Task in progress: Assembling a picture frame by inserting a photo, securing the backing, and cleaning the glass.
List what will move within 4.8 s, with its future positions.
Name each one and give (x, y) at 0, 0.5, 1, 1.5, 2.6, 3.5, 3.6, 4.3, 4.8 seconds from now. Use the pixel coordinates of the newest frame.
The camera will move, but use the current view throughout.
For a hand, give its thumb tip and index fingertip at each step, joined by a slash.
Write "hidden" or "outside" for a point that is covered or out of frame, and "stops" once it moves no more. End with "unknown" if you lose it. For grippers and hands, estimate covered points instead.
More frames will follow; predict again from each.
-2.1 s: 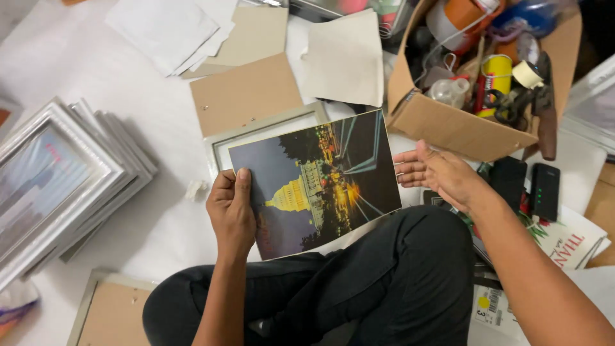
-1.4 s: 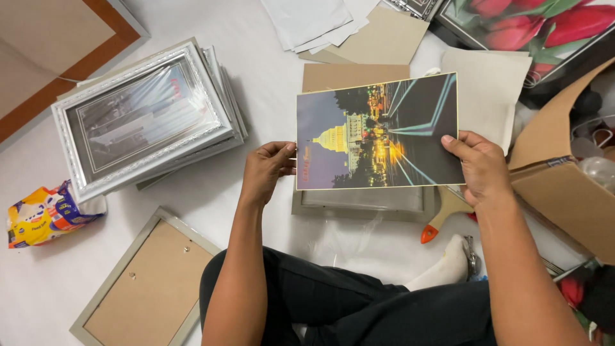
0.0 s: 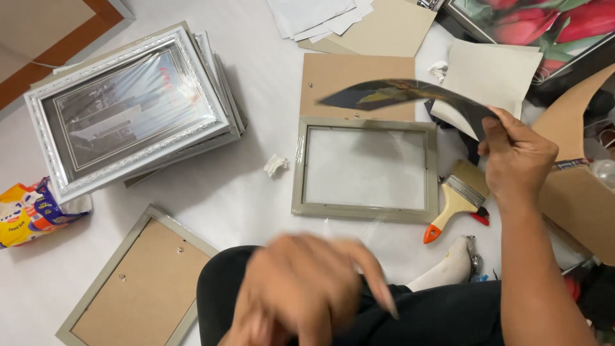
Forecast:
photo print with Lucky Strike ad on the back: (413, 94) (418, 138) (402, 167) (376, 162) (368, 163) stops
right hand: (486, 120)/(490, 109) (488, 130)/(485, 118) (471, 159)/(476, 139) (428, 170)/(442, 143) (403, 185)/(411, 157) (403, 198)/(409, 154) (402, 196)/(408, 156) (404, 177)/(413, 157) (409, 179)/(416, 160)

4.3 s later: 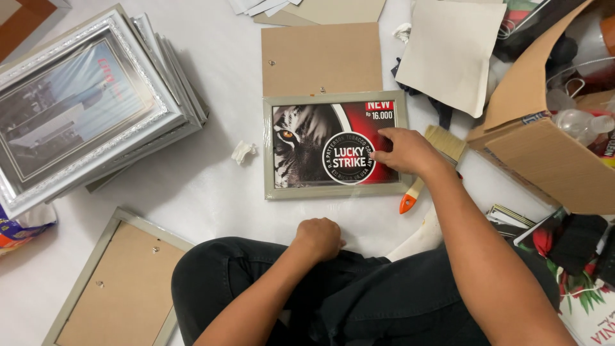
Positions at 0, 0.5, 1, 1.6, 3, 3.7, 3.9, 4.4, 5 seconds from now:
photo print with Lucky Strike ad on the back: (334, 143) (334, 143) (337, 143) (333, 142) (329, 169) stops
grey-green picture frame: (337, 145) (337, 145) (337, 145) (337, 145) (332, 169) (330, 169) (329, 167) stops
left hand: (338, 244)/(324, 239) (328, 227)/(327, 228) (322, 135)/(318, 130) (323, 189)/(315, 157) (281, 173)/(251, 153) (315, 201)/(298, 148) (313, 201)/(297, 146) (302, 209)/(297, 147) (289, 203)/(296, 145)
right hand: (374, 156)/(382, 133) (379, 156)/(384, 136) (375, 135)/(374, 134) (354, 183)/(349, 167) (376, 166)/(389, 129) (370, 193)/(354, 151) (376, 196)/(354, 150) stops

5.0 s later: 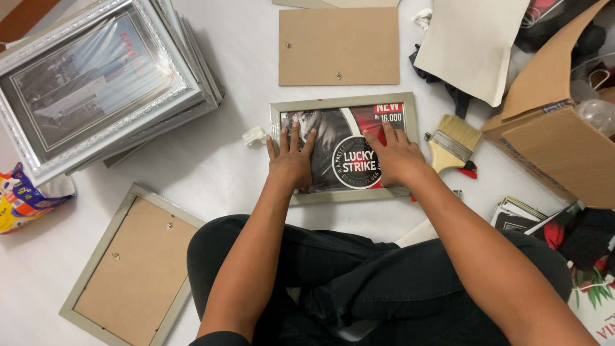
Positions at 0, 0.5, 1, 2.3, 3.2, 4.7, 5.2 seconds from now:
photo print with Lucky Strike ad on the back: (343, 148) (345, 147) (346, 145) (362, 175) stops
brown backing board: (338, 47) (338, 47) (338, 47) (328, 85) (356, 171) (356, 178) (358, 183)
left hand: (301, 187)/(310, 130) (320, 166)/(306, 127) (324, 144)/(304, 113) (261, 107)/(262, 111) (301, 190)/(287, 191) (297, 200)/(286, 197) (292, 196)/(282, 201)
right hand: (389, 183)/(369, 135) (371, 165)/(374, 126) (371, 163)/(382, 119) (426, 123)/(426, 117) (409, 192)/(430, 176) (409, 202)/(424, 181) (403, 207)/(426, 184)

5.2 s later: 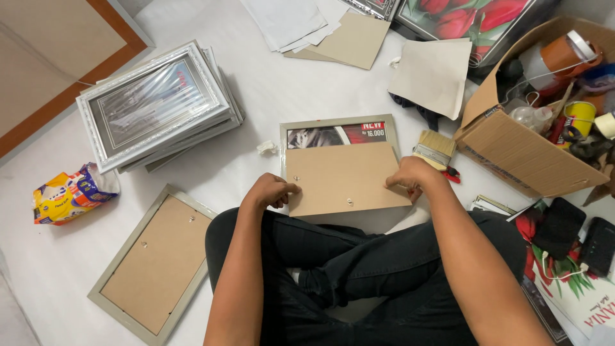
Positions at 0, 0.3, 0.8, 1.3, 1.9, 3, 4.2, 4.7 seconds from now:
brown backing board: (346, 179) (344, 184) (345, 184) (343, 183) (342, 183) (341, 180) (339, 169) (339, 165)
left hand: (295, 192)/(287, 197) (294, 194)/(285, 200) (295, 195)/(286, 201) (293, 193)/(286, 200) (292, 191)/(284, 202) (305, 218)/(309, 177) (309, 208)/(301, 177) (310, 202)/(298, 176)
right hand: (382, 196)/(402, 184) (385, 192)/(403, 183) (385, 195)/(404, 184) (386, 192)/(402, 186) (378, 194)/(398, 188) (379, 186)/(395, 177) (380, 194)/(380, 171) (384, 194)/(390, 175)

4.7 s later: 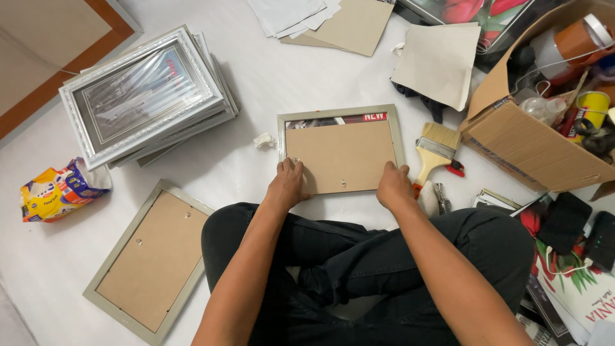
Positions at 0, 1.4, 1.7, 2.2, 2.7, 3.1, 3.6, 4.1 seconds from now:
left hand: (310, 196)/(297, 170) (305, 184)/(286, 165) (301, 186)/(286, 160) (283, 163)/(279, 156) (286, 168)/(288, 166) (286, 169)/(289, 167) (288, 171)/(293, 170) (276, 163)/(275, 161)
right hand: (386, 187)/(393, 167) (384, 175)/(395, 156) (383, 177)/(392, 159) (405, 161)/(399, 148) (397, 164)/(394, 156) (393, 163)/(392, 155) (394, 166)/(391, 157) (414, 185)/(434, 169)

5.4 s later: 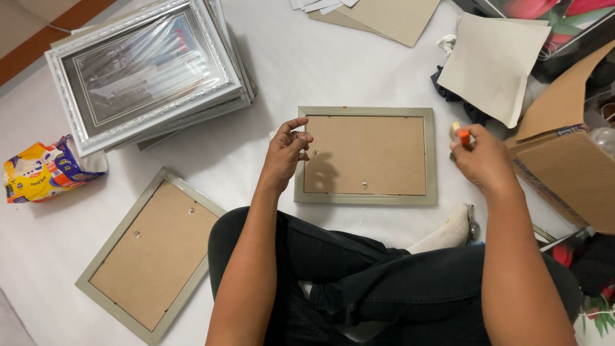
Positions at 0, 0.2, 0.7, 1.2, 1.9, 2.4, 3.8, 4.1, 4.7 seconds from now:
paintbrush with orange-tipped handle: (461, 140) (473, 135) (364, 182) (403, 185) (384, 165) (380, 164) (385, 162) (370, 159) (350, 176)
left hand: (307, 136)/(308, 121) (304, 142)/(305, 120) (306, 140)/(306, 119) (332, 150)/(323, 130) (363, 161)/(354, 147) (364, 162)/(355, 150) (360, 160)/(351, 145) (328, 143)/(329, 128) (322, 146)/(325, 130)
right hand: (457, 145)/(460, 136) (475, 130)/(477, 131) (376, 173)/(375, 163) (398, 147)/(394, 154) (368, 163)/(368, 161) (370, 161)/(372, 162) (377, 159)/(377, 159) (378, 145)/(373, 141) (351, 180)/(345, 165)

